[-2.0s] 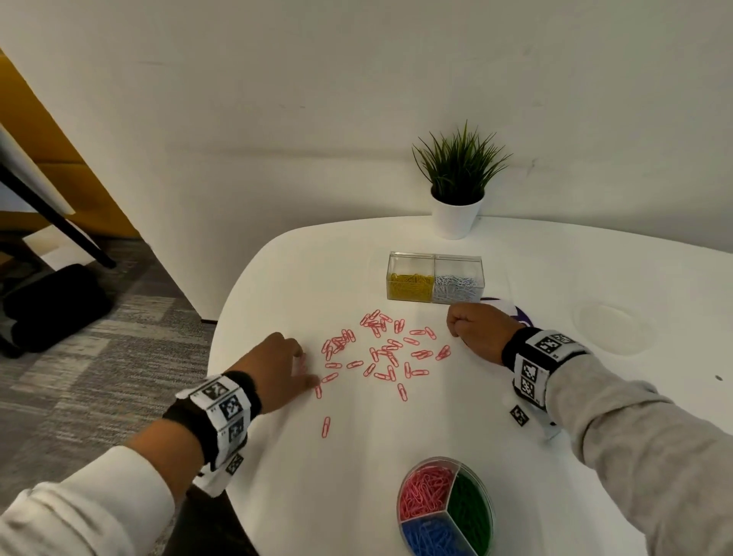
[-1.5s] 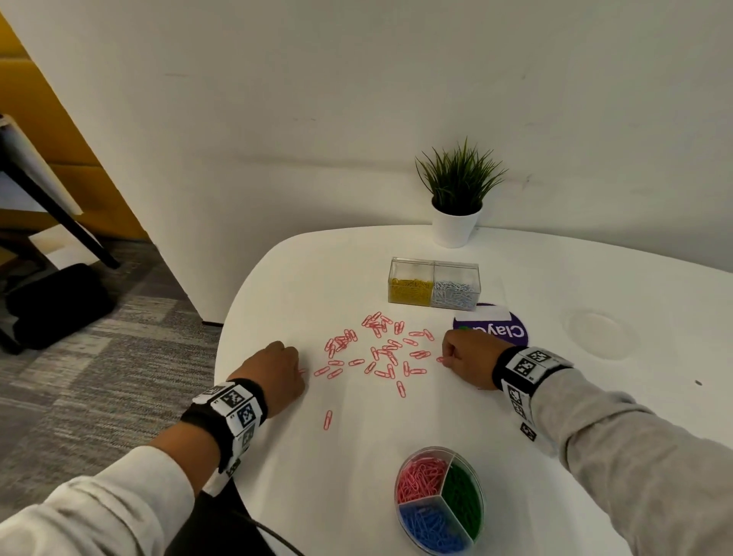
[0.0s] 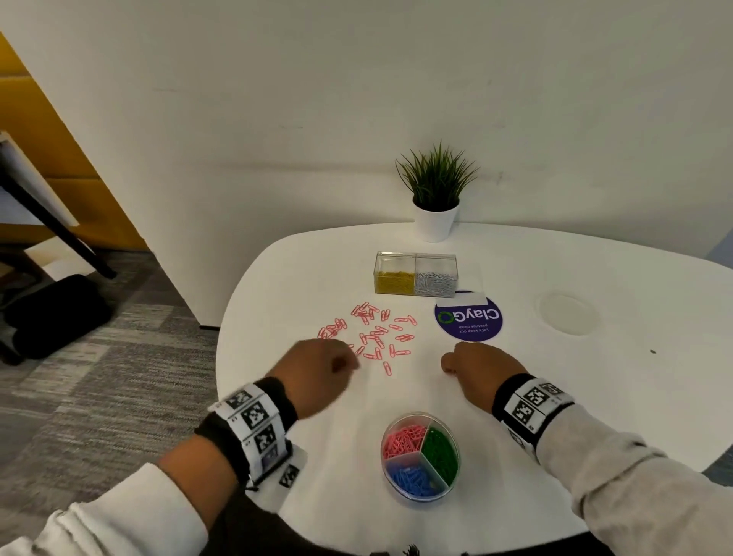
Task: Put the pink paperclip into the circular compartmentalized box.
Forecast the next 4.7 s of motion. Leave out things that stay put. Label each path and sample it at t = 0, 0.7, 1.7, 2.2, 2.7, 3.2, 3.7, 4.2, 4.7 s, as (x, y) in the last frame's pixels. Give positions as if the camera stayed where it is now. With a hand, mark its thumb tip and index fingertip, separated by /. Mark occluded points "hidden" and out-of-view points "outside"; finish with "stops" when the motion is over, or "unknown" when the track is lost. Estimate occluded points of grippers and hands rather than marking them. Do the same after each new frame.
left hand: (338, 362)/(348, 361) (283, 371)/(282, 368) (308, 375)/(310, 383) (315, 386)/(323, 382) (312, 358)/(302, 350) (316, 354)/(307, 360) (315, 356)/(315, 360) (306, 342)/(315, 338) (326, 349)/(318, 347)
right hand: (464, 368)/(445, 364) (403, 353)/(400, 354) (410, 370)/(409, 367) (469, 298)/(471, 293) (417, 306)/(421, 294) (425, 314)/(427, 308) (420, 304)/(418, 303) (408, 311)/(419, 317) (412, 315)/(418, 314)

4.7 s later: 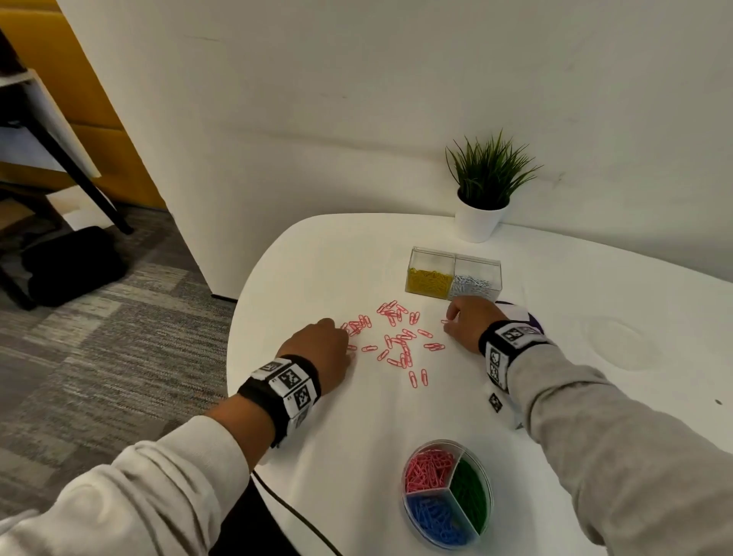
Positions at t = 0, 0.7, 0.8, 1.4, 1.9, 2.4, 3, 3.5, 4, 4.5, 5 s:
bunch of pink paperclips: (357, 326) (357, 326) (357, 326) (357, 326) (357, 326) (361, 328) (366, 348) (441, 461) hidden hidden hidden
left hand: (348, 349)/(339, 344) (404, 389)/(383, 407) (412, 406)/(403, 418) (448, 485)/(459, 474) (339, 342)/(341, 321) (354, 333)/(356, 340) (370, 357)/(370, 354) (435, 456)/(456, 451) (342, 359)/(350, 351) (340, 357)/(342, 354) (372, 349)/(356, 349)
right hand: (444, 322)/(450, 322) (432, 454)/(417, 452) (445, 451)/(416, 435) (471, 446)/(465, 444) (436, 355)/(427, 341) (441, 346)/(435, 335) (442, 347)/(445, 346) (462, 424)/(463, 425) (458, 375)/(450, 378) (446, 364)/(447, 358) (453, 349)/(444, 347)

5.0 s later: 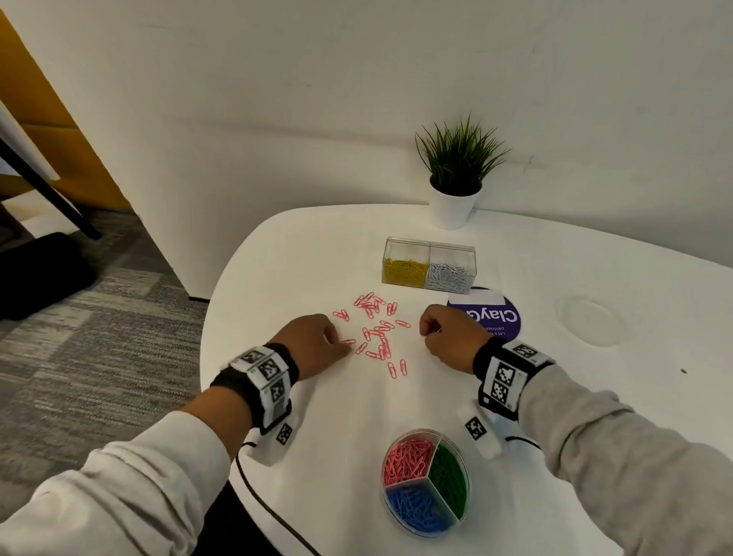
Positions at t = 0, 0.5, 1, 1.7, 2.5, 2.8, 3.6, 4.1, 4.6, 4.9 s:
left hand: (350, 342)/(333, 344) (352, 348)/(349, 346) (345, 322)/(345, 332) (357, 365)/(349, 364) (408, 465)/(424, 445) (404, 464)/(421, 447) (315, 324)/(341, 295) (334, 316)/(326, 321) (335, 330)/(343, 321) (420, 437)/(422, 432)
right hand: (431, 338)/(421, 336) (405, 358)/(397, 346) (413, 332)/(414, 333) (410, 443)/(407, 441) (449, 448)/(437, 434) (450, 458)/(443, 443) (401, 311)/(381, 309) (416, 310)/(408, 308) (404, 321)/(410, 318) (416, 340)/(421, 340)

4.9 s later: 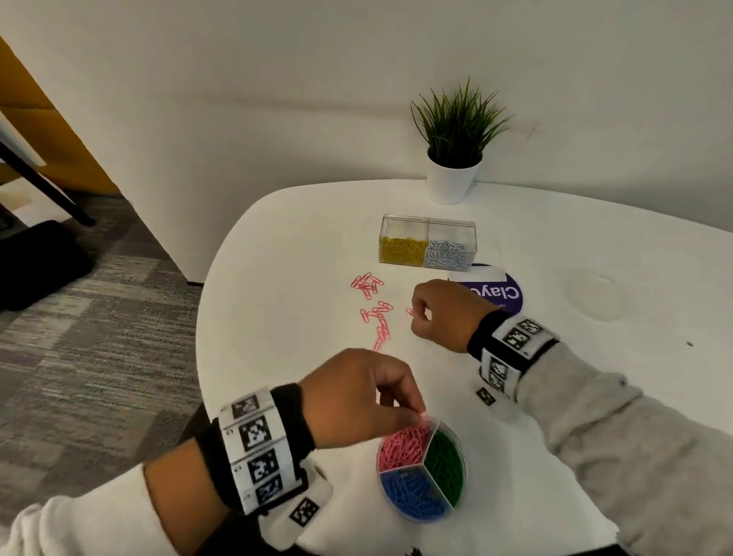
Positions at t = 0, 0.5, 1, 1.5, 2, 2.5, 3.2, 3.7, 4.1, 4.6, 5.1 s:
bunch of pink paperclips: (379, 323) (379, 323) (379, 323) (378, 319) (410, 313) (395, 320) (397, 331) (405, 430) hidden hidden hidden
left hand: (419, 420)/(421, 415) (382, 422)/(394, 405) (388, 425)/(393, 423) (354, 321)/(376, 296) (356, 307)/(356, 311) (364, 309)/(357, 315) (340, 319)/(339, 319) (393, 396)/(390, 397) (418, 448)/(410, 450) (399, 440)/(412, 439) (358, 289)/(351, 277)
right hand: (414, 321)/(420, 320) (416, 430)/(401, 428) (407, 447)/(391, 427) (373, 327)/(384, 313) (419, 311)/(404, 299) (408, 329)/(395, 324) (409, 340)/(398, 334) (415, 427)/(400, 424) (448, 369)/(434, 368) (401, 348)/(397, 348) (363, 294)/(365, 280)

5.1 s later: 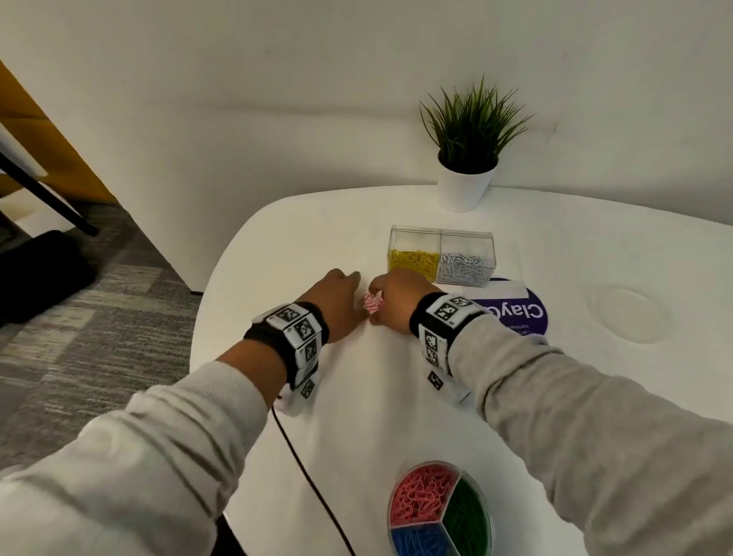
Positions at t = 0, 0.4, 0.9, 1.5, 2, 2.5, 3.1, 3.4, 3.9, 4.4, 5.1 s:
round three-compartment paperclip box: (440, 514) (440, 514) (440, 514) (440, 514) (440, 514) (440, 514) (440, 514) (431, 519) (429, 499) (409, 438) (380, 345)
round translucent lid: (631, 313) (631, 313) (631, 313) (631, 313) (631, 313) (631, 313) (631, 313) (624, 317) (439, 512) (410, 435) (380, 339)
bunch of pink paperclips: (372, 303) (369, 313) (375, 365) (417, 482) hidden hidden hidden hidden hidden hidden hidden
left hand: (365, 309)/(357, 295) (361, 313)/(359, 313) (370, 385)/(377, 382) (404, 471)/(422, 470) (345, 354)/(338, 353) (416, 476)/(421, 473) outside/(430, 447) outside/(437, 453) outside/(413, 426) (387, 423)/(399, 369) (402, 219)/(377, 217)
right hand: (371, 314)/(373, 297) (405, 316)/(407, 314) (428, 387)/(428, 376) (456, 392)/(454, 387) (422, 348)/(424, 335) (430, 374)/(434, 370) (528, 353)/(532, 317) (585, 336)/(619, 313) outside/(453, 510) (417, 486)/(405, 391) (482, 259)/(487, 258)

